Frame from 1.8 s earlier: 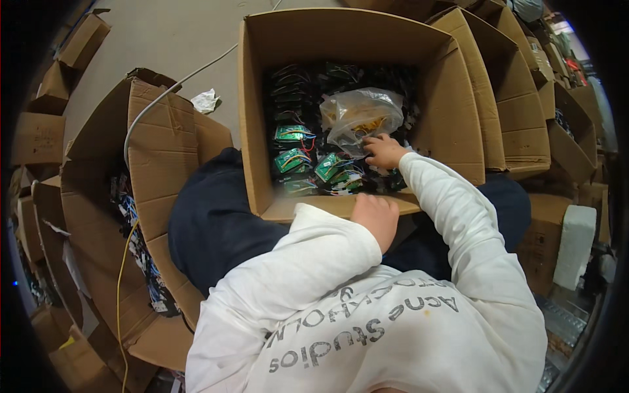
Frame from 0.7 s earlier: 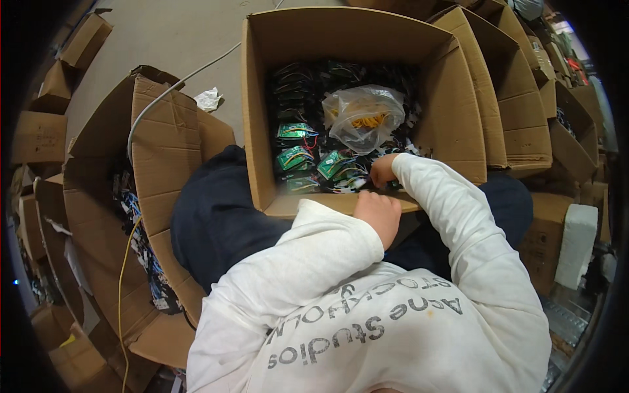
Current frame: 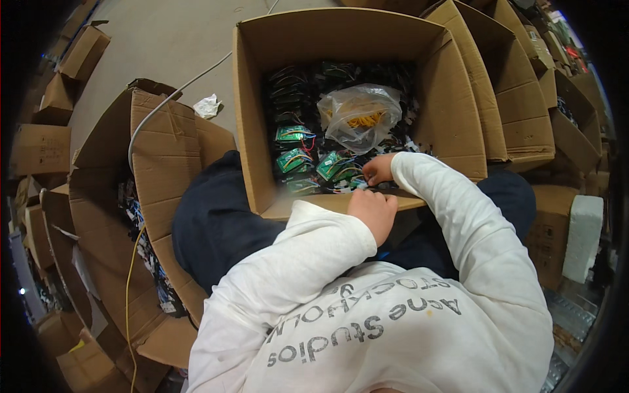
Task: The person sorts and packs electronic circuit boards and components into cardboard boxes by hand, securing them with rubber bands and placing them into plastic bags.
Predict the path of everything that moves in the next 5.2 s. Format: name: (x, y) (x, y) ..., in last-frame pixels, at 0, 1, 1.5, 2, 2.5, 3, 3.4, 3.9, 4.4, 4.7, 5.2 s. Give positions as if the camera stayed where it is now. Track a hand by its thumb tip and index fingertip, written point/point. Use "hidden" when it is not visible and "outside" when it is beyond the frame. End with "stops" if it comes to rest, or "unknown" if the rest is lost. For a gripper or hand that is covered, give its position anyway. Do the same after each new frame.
display module with green circuit board: hidden (412, 151) (399, 122) (392, 129) (409, 147) (418, 148) (403, 133) (417, 147) (417, 206) (443, 202) (426, 141)
black display module with grey screen: hidden (404, 130) (375, 109) (453, 127) (424, 129) (438, 132) (414, 108) (427, 140) (438, 174) (444, 194) (448, 131)
yellow rubber band: hidden hidden hidden hidden hidden hidden (472, 117) (465, 116) (418, 186) (429, 160) (468, 114)
left hand: (383, 216)/(382, 206) (398, 145)/(407, 167) (402, 137)/(404, 138) (409, 144)/(394, 128) (411, 161)/(378, 127) (425, 162)/(410, 162) (417, 148)/(402, 148) (426, 160)/(408, 153) (408, 218)/(397, 193) (425, 217)/(414, 193) (429, 149)/(427, 163)
right hand: (373, 186)/(371, 181) (428, 150)/(429, 145) (432, 186)/(425, 153) (461, 114)/(448, 94) (419, 150)/(409, 131) (435, 146)/(428, 113) (470, 115)/(464, 83) (450, 149)/(495, 76) (407, 178)/(422, 92) (433, 111)/(461, 83) (496, 145)/(491, 69)

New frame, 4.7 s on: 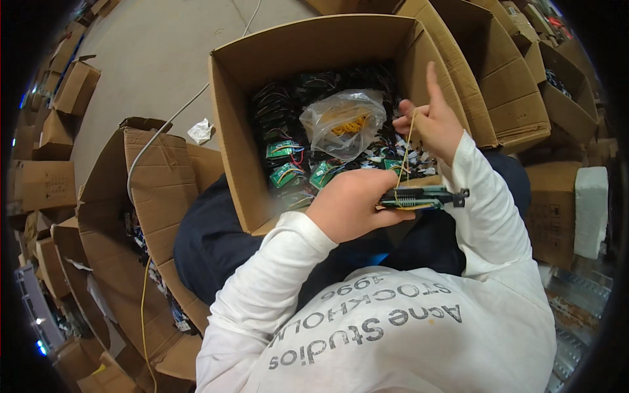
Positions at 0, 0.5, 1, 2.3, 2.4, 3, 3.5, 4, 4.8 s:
display module with green circuit board: (418, 201) (386, 144) (383, 171) hidden hidden hidden hidden hidden hidden
black display module with grey screen: (418, 193) (408, 130) (381, 155) hidden hidden hidden hidden hidden hidden
yellow rubber band: (405, 159) (427, 107) (385, 168) hidden hidden hidden hidden hidden hidden
left hand: (401, 219)/(386, 197) (386, 153)/(394, 165) (394, 195)/(368, 186) (378, 225)/(369, 210) (377, 226)/(369, 211) (378, 226)/(369, 212) (368, 221)/(367, 208) (359, 221)/(356, 212) (388, 168)/(387, 159)
right hand: (399, 109)/(428, 74) (454, 136)/(450, 52) (397, 179)/(388, 93) (358, 149)/(353, 139) (357, 146)/(354, 136) (345, 128)/(343, 126) (282, 135)/(288, 119) (291, 118)/(297, 106) (390, 138)/(389, 134)

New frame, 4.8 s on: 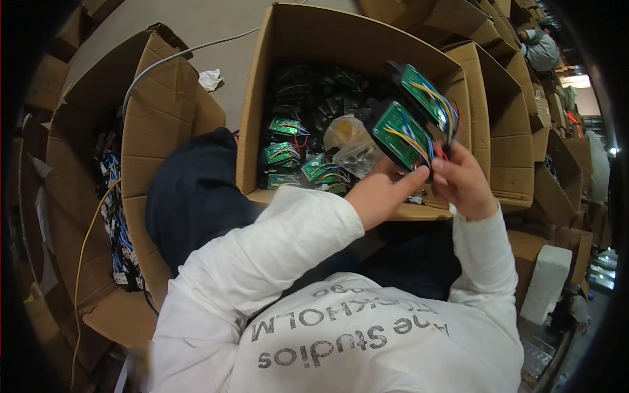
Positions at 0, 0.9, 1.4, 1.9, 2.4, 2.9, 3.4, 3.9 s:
display module with green circuit board: (402, 136) (386, 165) (393, 170) (401, 159) (418, 167) (420, 158) (414, 145) (410, 137)
display module with green circuit board: (425, 95) (416, 144) (431, 160) (429, 150) (439, 154) (443, 150) hidden hidden
yellow rubber band: hidden hidden hidden hidden hidden hidden (473, 146) (429, 159)
left hand: (422, 180)/(414, 173) (395, 172)/(401, 173) (398, 171)/(413, 171) (399, 145)/(405, 145) (430, 179)/(414, 137) (417, 171)/(404, 159) (414, 148)/(407, 153) (412, 142)/(403, 149)
right hand: (436, 155)/(432, 152) (437, 167)/(421, 181) (461, 191)/(439, 212) (420, 217)/(393, 249) (435, 168)/(429, 141) (443, 155)/(437, 137) (473, 144)/(479, 124) (421, 164)/(457, 123)

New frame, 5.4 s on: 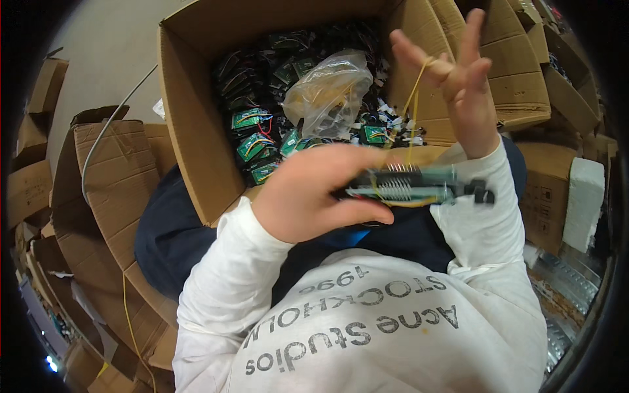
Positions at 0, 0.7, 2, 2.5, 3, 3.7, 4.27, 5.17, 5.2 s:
display module with green circuit board: (408, 191) (360, 119) (369, 121) (416, 210) (358, 115) (374, 168) (437, 49) hidden hidden
display module with green circuit board: (408, 173) hidden hidden (416, 188) (395, 172) (371, 155) (422, 35) hidden hidden
yellow rubber band: (413, 113) (355, 135) (356, 141) (399, 161) (349, 139) (376, 163) hidden hidden hidden
left hand: (374, 225)/(382, 162) (355, 134)/(350, 121) (359, 151)/(361, 132) (397, 242)/(393, 207) (342, 135)/(348, 127) (364, 193)/(344, 176) (350, 151)/(336, 101) (353, 210)/(356, 186) (353, 209)/(357, 185)
right hand: (478, 76)/(462, 17) (487, 211)/(528, 93) (418, 78)/(466, 38) (375, 55)/(402, 53) (477, 163)/(477, 18) (395, 179)/(358, 90) (449, 81)/(443, 73) (331, 115)/(330, 103) (330, 116)/(329, 103)

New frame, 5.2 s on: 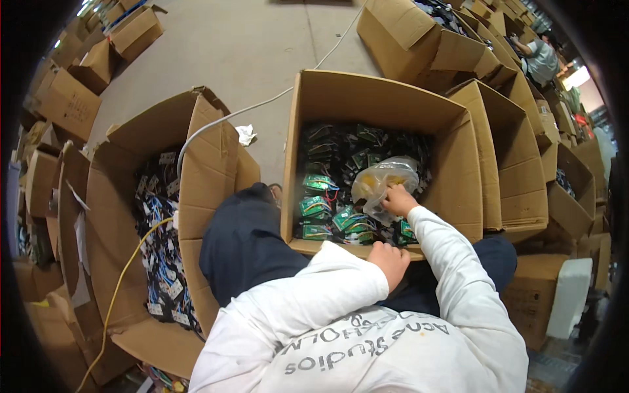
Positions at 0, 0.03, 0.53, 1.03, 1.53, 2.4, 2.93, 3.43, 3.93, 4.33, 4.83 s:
display module with green circuit board: (316, 183) (316, 183) (316, 183) (316, 183) (316, 183) (320, 188) (314, 196) (316, 154) (467, 167) (407, 194) (421, 189)
display module with green circuit board: (313, 206) (313, 206) (313, 206) (313, 206) (313, 206) (313, 206) (313, 206) (318, 172) (437, 190) (412, 179) (388, 185)
left hand: (395, 270)/(401, 254) (395, 269)/(401, 253) (398, 267)/(402, 252) (398, 266)/(403, 251) (399, 264)/(401, 251) (392, 265)/(389, 258) (392, 265)/(390, 259) (397, 258)/(396, 254) (423, 203)/(414, 198) (402, 193)/(416, 197) (390, 180)/(410, 188)
right hand: (384, 204)/(385, 194) (383, 204)/(384, 194) (386, 190)/(383, 186) (386, 181)/(383, 173) (354, 179)/(350, 168) (330, 205)/(337, 200) (323, 219)/(328, 210) (339, 168)/(338, 162) (469, 207)/(470, 199) (435, 235)/(434, 228) (443, 217)/(425, 242)

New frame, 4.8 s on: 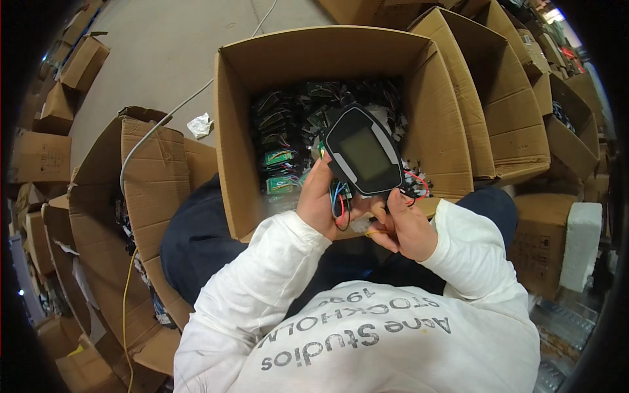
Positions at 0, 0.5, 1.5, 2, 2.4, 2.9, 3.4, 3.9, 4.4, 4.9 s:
display module with green circuit board: (364, 152) (368, 149) (358, 157) (375, 150) hidden hidden hidden (416, 176) (376, 178) (383, 191)
display module with green circuit board: (327, 152) (322, 159) (335, 159) (356, 168) (383, 199) (376, 215) (388, 219) (388, 195) (376, 194) (382, 207)
yellow rubber band: (370, 234) (374, 221) (409, 178) (401, 185) (409, 181) (384, 202) (395, 195) (360, 194) (388, 189) (392, 206)
left hand: (321, 148)/(355, 151) (312, 149)/(347, 151) (344, 150)/(318, 133) (370, 171)/(343, 144) (384, 222)/(381, 188) (375, 220)/(356, 184) (384, 233)/(367, 211) (383, 210)/(374, 177) (379, 207)/(358, 193) (384, 220)/(364, 199)
right hand: (400, 185)/(382, 219) (410, 175)/(384, 213) (409, 175)/(396, 146) (385, 193)/(399, 126) (387, 213)/(439, 114) (367, 206)/(385, 129) (377, 202)/(402, 115) (452, 129)/(444, 98) (390, 223)/(388, 168) (391, 233)/(379, 139)

